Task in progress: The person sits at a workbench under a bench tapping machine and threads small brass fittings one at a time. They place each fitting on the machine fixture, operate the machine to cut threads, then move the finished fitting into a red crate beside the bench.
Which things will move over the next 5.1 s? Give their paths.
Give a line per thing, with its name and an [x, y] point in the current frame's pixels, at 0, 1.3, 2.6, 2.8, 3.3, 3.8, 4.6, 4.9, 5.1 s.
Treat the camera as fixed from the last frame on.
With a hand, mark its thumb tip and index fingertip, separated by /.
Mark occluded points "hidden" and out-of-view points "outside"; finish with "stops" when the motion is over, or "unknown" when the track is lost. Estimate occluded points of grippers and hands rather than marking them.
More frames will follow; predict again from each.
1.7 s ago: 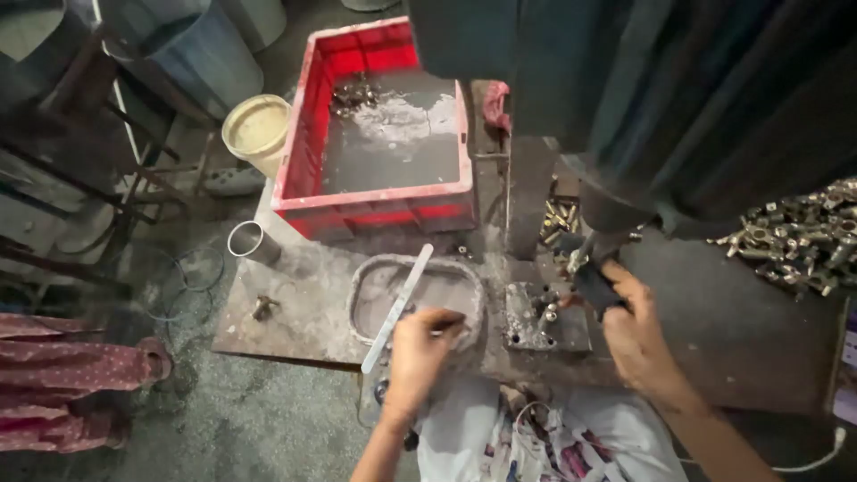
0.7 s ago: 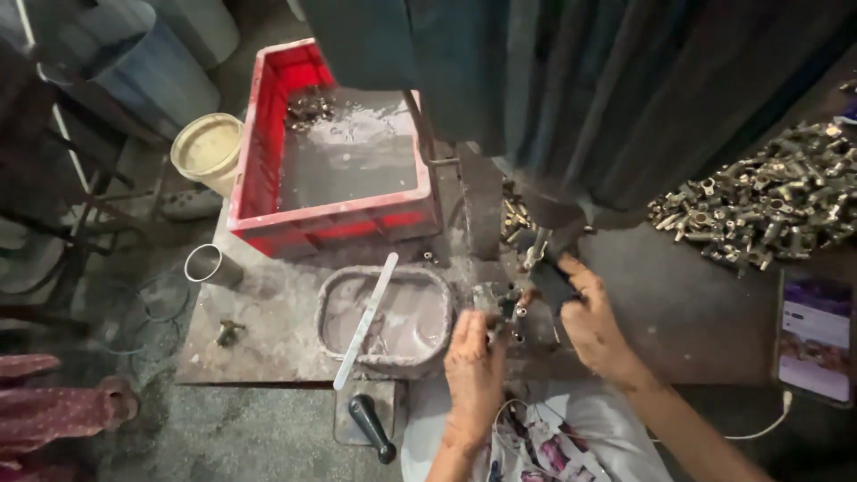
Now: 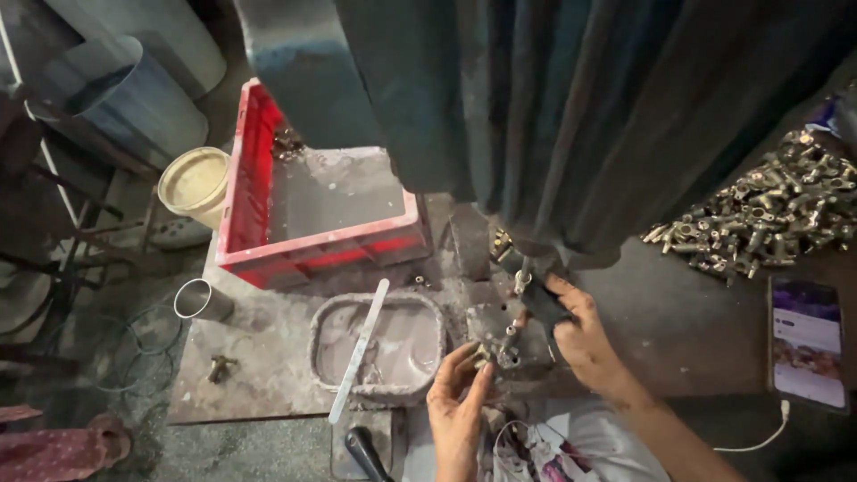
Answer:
black holder block: [542, 303] [526, 320] [544, 288] [553, 290] [546, 283] [547, 288] [547, 301] [535, 302] [537, 298]
brass valve fitting: [483, 356] hidden [510, 278] [517, 282] [509, 275] [513, 271] [528, 277] [518, 273] [521, 271]
brass valve fitting: hidden hidden hidden [568, 383] [509, 326] [514, 331] [514, 331] [514, 331] [496, 344]
left hand: [489, 367]/[478, 342] [406, 314]/[404, 294] [576, 330]/[580, 317] [586, 384]/[582, 364] [514, 361]/[525, 329] [567, 385]/[577, 349] [414, 359]/[418, 348] [472, 367]/[472, 357] [491, 367]/[486, 352]
right hand: [553, 321]/[524, 293] [552, 355]/[522, 329] [546, 293]/[530, 288] [551, 301]/[531, 301] [559, 290]/[537, 285] [569, 304]/[556, 299] [564, 323]/[557, 293] [553, 323]/[544, 295] [555, 320]/[550, 287]

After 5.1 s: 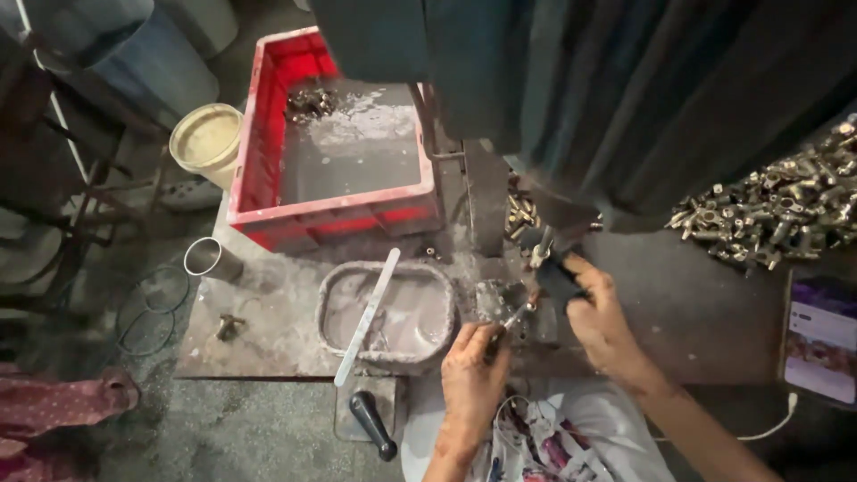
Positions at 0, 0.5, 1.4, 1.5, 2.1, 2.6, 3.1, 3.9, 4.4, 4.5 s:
black holder block: [557, 280] [559, 282] [560, 289] [560, 293] [561, 309] [558, 314] [560, 295] [562, 285] [579, 273] [577, 269]
brass valve fitting: [540, 252] [542, 255] [544, 261] [543, 265] [539, 297] hidden hidden hidden hidden hidden
brass valve fitting: [509, 324] [517, 298] [496, 329] [494, 324] [509, 293] [529, 277] [549, 261] [534, 267] [538, 263] [534, 258]
brass valve fitting: hidden hidden hidden hidden hidden hidden hidden hidden [602, 404] [593, 377]
left hand: [504, 345]/[500, 330] [522, 336]/[533, 293] [503, 344]/[491, 319] [502, 335]/[489, 309] [501, 300]/[511, 278] [426, 282]/[418, 261] [551, 279]/[551, 250] [627, 235]/[627, 214] [583, 400]/[590, 387] [585, 387]/[592, 373]
right hand: [575, 302]/[571, 269] [571, 304]/[544, 269] [571, 310]/[541, 281] [569, 310]/[539, 285] [580, 331]/[561, 292] [584, 337]/[552, 311] [569, 307]/[562, 280] [580, 310]/[554, 267] [566, 274]/[539, 266] [560, 274]/[535, 266]

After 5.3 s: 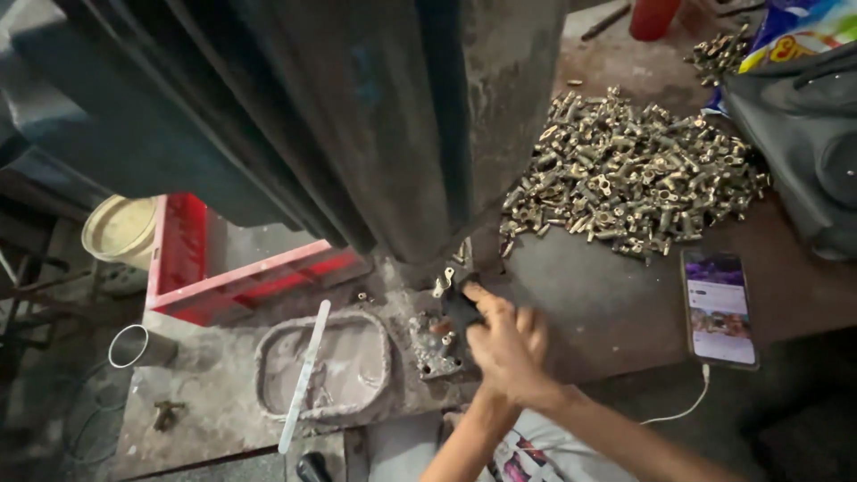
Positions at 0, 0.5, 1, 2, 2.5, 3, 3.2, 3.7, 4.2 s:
black holder block: [461, 305] [458, 317] [485, 301] [456, 307] [474, 305] [462, 307] [475, 304] [480, 306] [463, 312]
brass valve fitting: [443, 283] [434, 304] [464, 281] [436, 285] [454, 286] [444, 287] [451, 284] [458, 289] [447, 289]
brass valve fitting: [447, 341] [447, 341] [447, 341] [429, 352] [429, 320] [413, 362] [374, 318] [388, 332] [399, 342]
left hand: [523, 342]/[523, 316] [524, 316]/[526, 313] [353, 390]/[356, 378] [433, 381]/[425, 369] [427, 344]/[434, 320] [417, 377]/[405, 355] [391, 337]/[364, 303] [416, 335]/[423, 320] [404, 354]/[398, 336]
right hand: [484, 328]/[475, 291] [490, 329]/[468, 296] [500, 319]/[489, 286] [468, 329]/[432, 299] [481, 323]/[454, 302] [475, 323]/[449, 301] [469, 301]/[449, 296] [502, 328]/[479, 293] [473, 334]/[442, 306]

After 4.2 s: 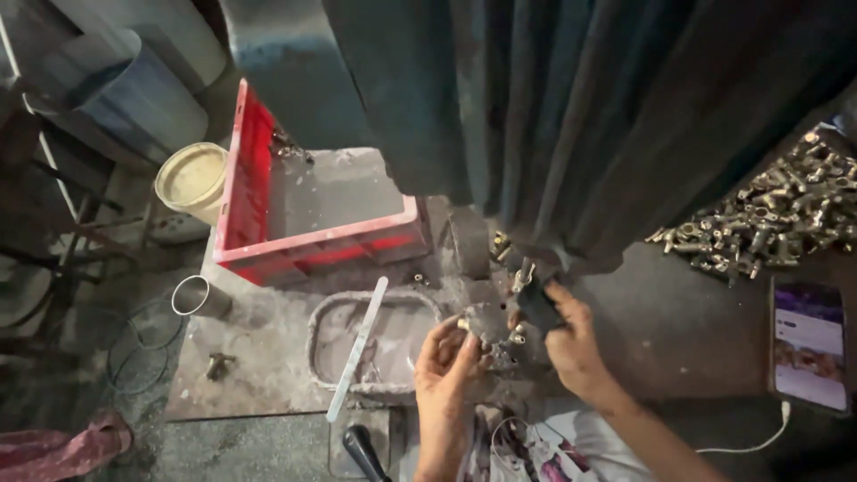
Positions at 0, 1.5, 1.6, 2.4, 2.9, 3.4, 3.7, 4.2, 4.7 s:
black holder block: [538, 305] [546, 313] [545, 309] [537, 305] [543, 298] [554, 288] [553, 290] [541, 292] [539, 303]
brass valve fitting: [470, 328] [524, 289] [527, 281] [521, 287] [520, 288] [528, 279] [526, 281] [516, 279] [520, 277]
brass valve fitting: hidden hidden hidden hidden [591, 356] [543, 334] [532, 315] [515, 333] [515, 333]
left hand: [474, 341]/[465, 320] [527, 308]/[510, 287] [526, 303]/[511, 282] [597, 277]/[598, 252] [601, 369]/[605, 355] [546, 384]/[565, 348] [539, 355]/[548, 314] [559, 393]/[574, 372] [421, 372]/[426, 359]
right hand: [546, 329]/[516, 295] [552, 328]/[531, 299] [554, 324]/[538, 297] [554, 333]/[546, 287] [544, 303]/[528, 275] [546, 296]/[521, 283] [544, 301]/[519, 288] [547, 307]/[537, 274] [547, 318]/[521, 299]

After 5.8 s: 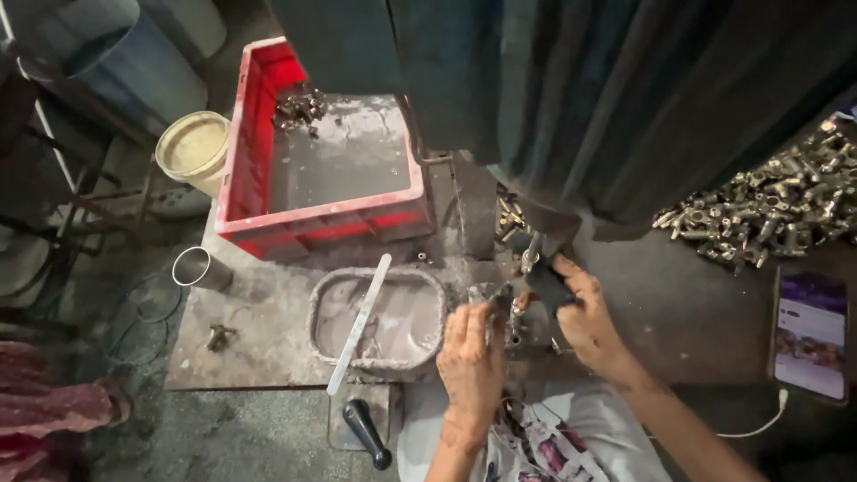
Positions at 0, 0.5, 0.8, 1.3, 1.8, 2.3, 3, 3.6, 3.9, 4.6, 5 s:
black holder block: [548, 284] [554, 287] [555, 286] [557, 305] [531, 301] [549, 291] [547, 263] [569, 265] [568, 267] [548, 281] [553, 281]
brass valve fitting: [530, 256] [536, 261] [537, 261] [532, 289] hidden hidden hidden hidden hidden hidden hidden
brass valve fitting: [499, 303] [489, 320] [487, 323] [496, 295] [517, 276] [538, 258] [512, 268] [526, 262] [527, 262] [532, 253] [536, 253]
brass valve fitting: hidden hidden hidden hidden hidden hidden hidden [537, 329] [532, 324] [520, 314] [520, 314]
left hand: [498, 322]/[492, 306] [496, 331]/[489, 314] [495, 332]/[480, 307] [496, 313]/[501, 287] [403, 291]/[390, 264] [533, 279]/[534, 249] [571, 302]/[567, 292] [543, 339]/[541, 322] [536, 355]/[552, 321] [415, 336]/[421, 321] [418, 330]/[420, 319]
right hand: [558, 303]/[530, 280] [556, 301]/[530, 277] [568, 305]/[538, 286] [572, 328]/[545, 293] [566, 333]/[531, 313] [563, 308]/[549, 278] [571, 265]/[553, 251] [557, 275]/[538, 272] [552, 274]/[532, 272] [563, 300]/[561, 264] [565, 305]/[545, 279]

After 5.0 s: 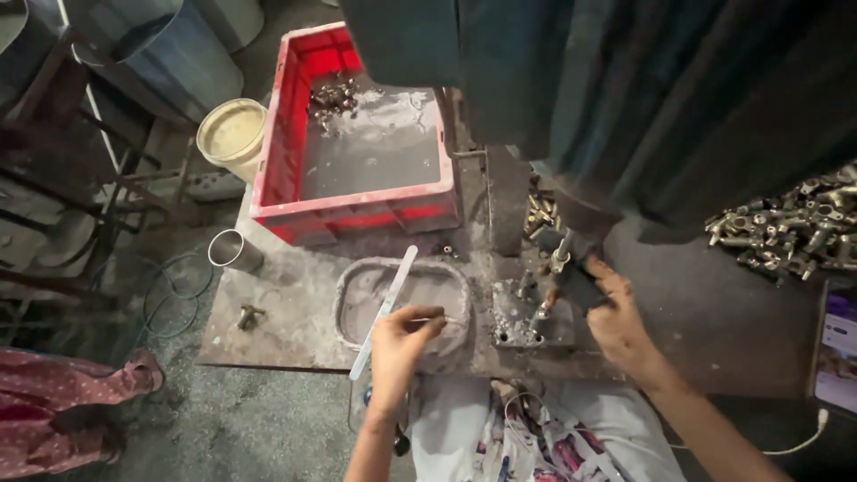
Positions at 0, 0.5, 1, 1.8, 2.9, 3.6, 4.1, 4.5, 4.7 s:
black holder block: [577, 284] [572, 284] [575, 280] [578, 291] [588, 389] [579, 292] [571, 292] [564, 282] [563, 281]
brass valve fitting: [542, 312] [533, 323] [544, 315] [517, 305] hidden [566, 260] [539, 273] [535, 269] [538, 259]
left hand: [439, 323]/[441, 313] [520, 356]/[517, 347] [542, 343]/[539, 329] [523, 317]/[514, 301] [547, 384]/[551, 370] [572, 278]/[571, 248] [629, 282]/[636, 255] [652, 298]/[637, 291] [635, 313]/[628, 307]
right hand: [588, 308]/[569, 281] [590, 310]/[583, 281] [593, 304]/[581, 267] [588, 313]/[561, 291] [617, 387]/[578, 359] [582, 302]/[580, 272] [584, 306]/[560, 277] [587, 310]/[575, 262] [586, 306]/[573, 257]

